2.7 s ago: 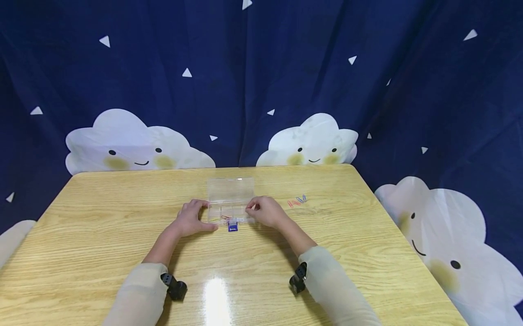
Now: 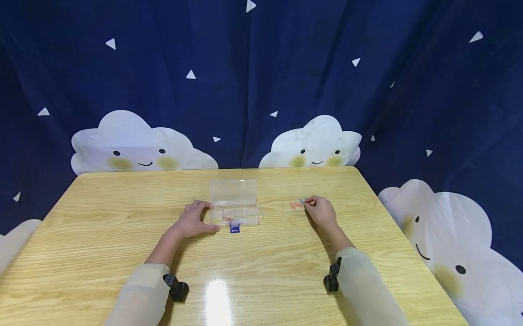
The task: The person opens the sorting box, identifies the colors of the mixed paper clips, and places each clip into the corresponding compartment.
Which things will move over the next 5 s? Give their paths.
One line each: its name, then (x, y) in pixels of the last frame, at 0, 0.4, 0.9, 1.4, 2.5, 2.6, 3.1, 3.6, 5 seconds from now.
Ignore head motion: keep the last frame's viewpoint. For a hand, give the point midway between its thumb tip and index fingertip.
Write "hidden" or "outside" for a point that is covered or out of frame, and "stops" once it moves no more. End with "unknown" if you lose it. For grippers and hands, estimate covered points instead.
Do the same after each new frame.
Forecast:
blue paper clip: (302, 201) (303, 200) (303, 200) (300, 199) (278, 206) (276, 207) (265, 211) (257, 211) (254, 222)
right hand: (307, 203) (307, 203) (308, 203) (306, 201) (283, 208) (281, 209) (272, 212) (264, 213) (273, 210)

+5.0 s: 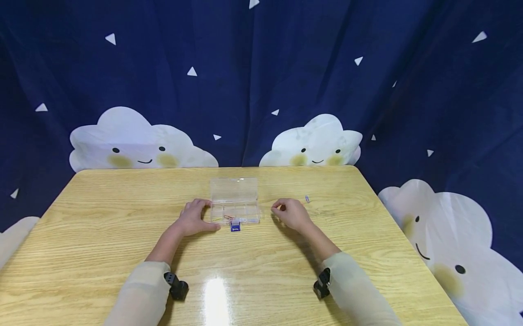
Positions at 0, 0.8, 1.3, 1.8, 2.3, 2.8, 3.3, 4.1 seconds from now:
blue paper clip: (307, 199) (307, 199) (307, 200) (307, 200) (307, 200) (307, 199) (308, 199) (296, 196)
right hand: (274, 209) (302, 206) (311, 203) (310, 202) (310, 201) (310, 202) (313, 202) (300, 199)

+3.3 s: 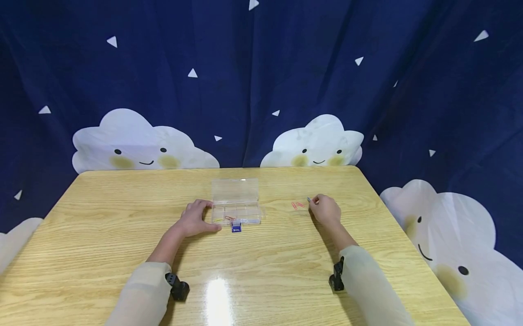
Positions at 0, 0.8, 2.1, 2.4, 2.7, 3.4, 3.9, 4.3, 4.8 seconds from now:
blue paper clip: (309, 199) (297, 197) (271, 204) (263, 209) (257, 213) (252, 216) (253, 220) stops
right hand: (314, 203) (301, 200) (276, 208) (269, 213) (263, 216) (258, 217) (265, 212) (278, 207) (293, 207)

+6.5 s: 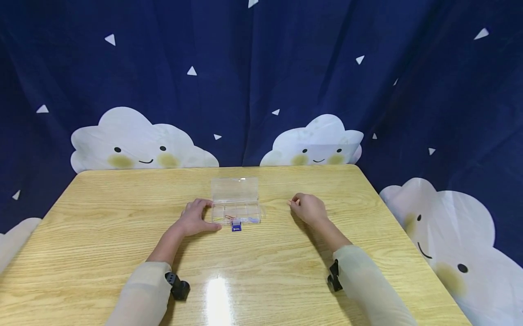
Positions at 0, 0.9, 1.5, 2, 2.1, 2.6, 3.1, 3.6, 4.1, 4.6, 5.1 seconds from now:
pink paper clip: (290, 201) (267, 199) (256, 201) (253, 204) (253, 205) (253, 211) stops
pink paper clip: (300, 204) (300, 204) (300, 204) (300, 204) (300, 204) (300, 204) (300, 204) (300, 204) (299, 203) (299, 203) (289, 199)
right hand: (293, 203) (272, 201) (261, 203) (257, 203) (258, 203) (268, 202) (290, 201) (303, 204) (303, 205) (304, 204) (294, 199)

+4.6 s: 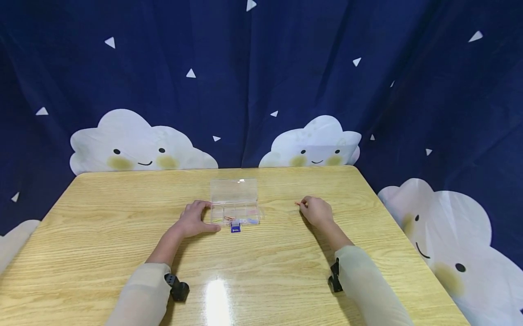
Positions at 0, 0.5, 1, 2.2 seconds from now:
pink paper clip: (297, 204) (288, 199) (277, 198) (254, 202)
right hand: (302, 205) (292, 200) (282, 199) (260, 203)

